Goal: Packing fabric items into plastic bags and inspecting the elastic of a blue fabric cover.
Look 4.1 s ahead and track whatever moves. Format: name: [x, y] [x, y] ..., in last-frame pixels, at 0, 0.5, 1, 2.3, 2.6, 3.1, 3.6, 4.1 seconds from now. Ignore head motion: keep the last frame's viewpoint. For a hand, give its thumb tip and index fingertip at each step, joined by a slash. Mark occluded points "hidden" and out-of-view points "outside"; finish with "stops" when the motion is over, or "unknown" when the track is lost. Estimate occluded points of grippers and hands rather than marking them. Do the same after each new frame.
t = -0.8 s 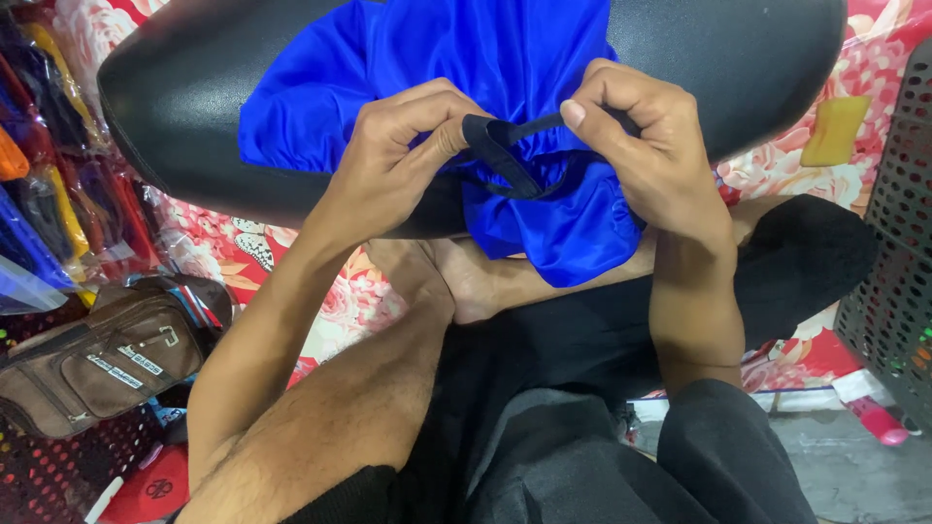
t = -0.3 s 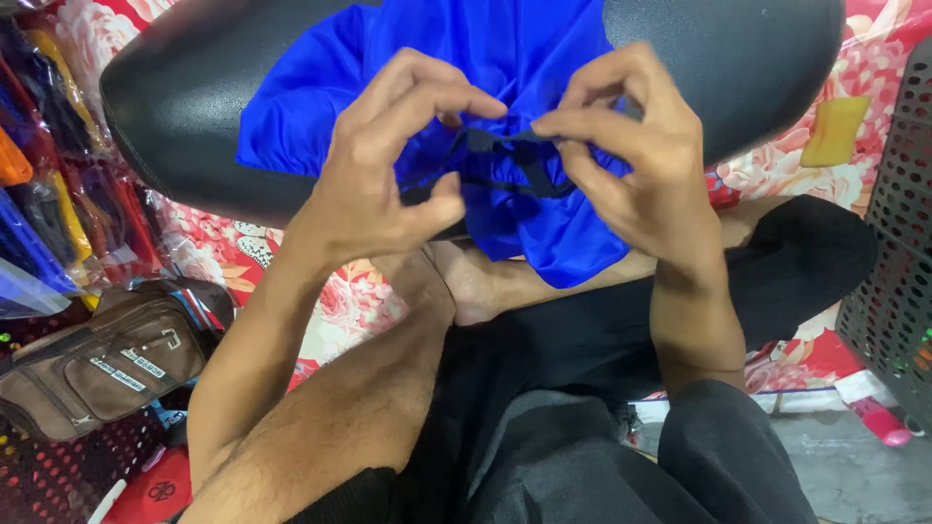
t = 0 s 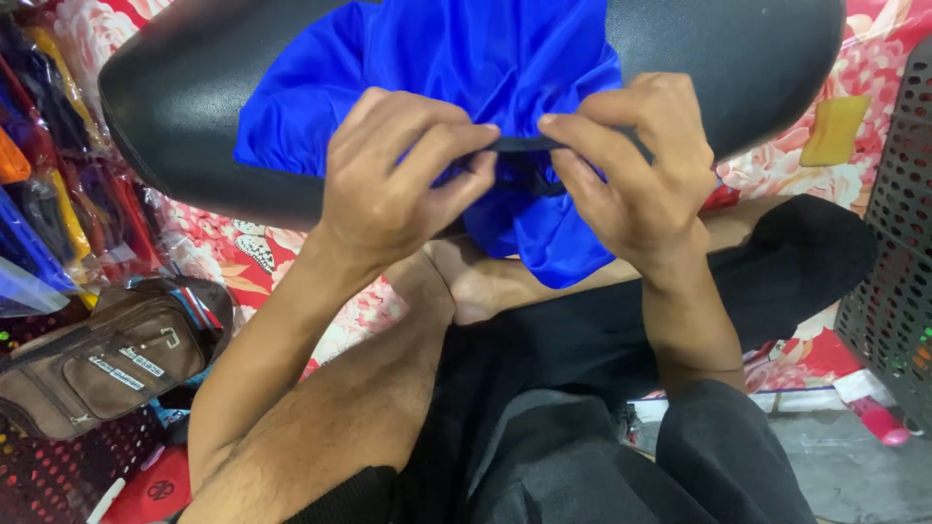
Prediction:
blue fabric cover with black elastic: [481, 95] [482, 113] [427, 126] [468, 108] [459, 102] [468, 105] [471, 101] [460, 100]
left hand: [489, 131]/[482, 136] [372, 57]/[380, 77] [216, 26]/[217, 27] [274, 126]/[267, 172] [336, 115]/[356, 97] [317, 89]/[317, 112] [299, 77]/[299, 104] [342, 93]/[363, 102]
right hand: [564, 113]/[546, 120] [540, 206]/[565, 182] [503, 214]/[510, 206] [715, 95]/[711, 131] [585, 117]/[590, 100] [630, 56]/[638, 100] [646, 46]/[668, 90] [597, 75]/[602, 80]

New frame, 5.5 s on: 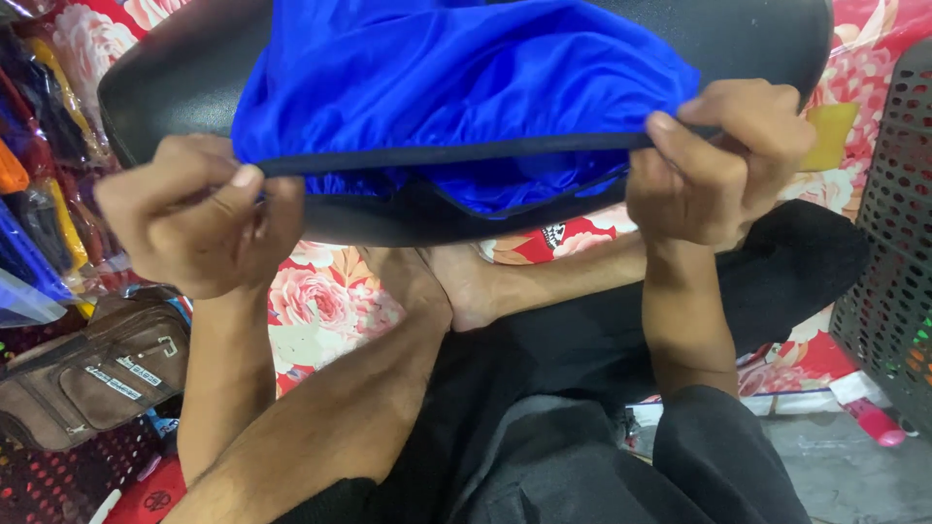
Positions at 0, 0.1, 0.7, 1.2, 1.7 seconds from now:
left hand: [251, 156]/[239, 181] [259, 157]/[249, 183] [274, 108]/[294, 109] [317, 99]/[316, 133] [291, 91]/[300, 125]
right hand: [688, 115]/[655, 122] [703, 107]/[673, 131] [663, 63]/[657, 74] [609, 101]/[617, 131] [634, 77]/[642, 113]

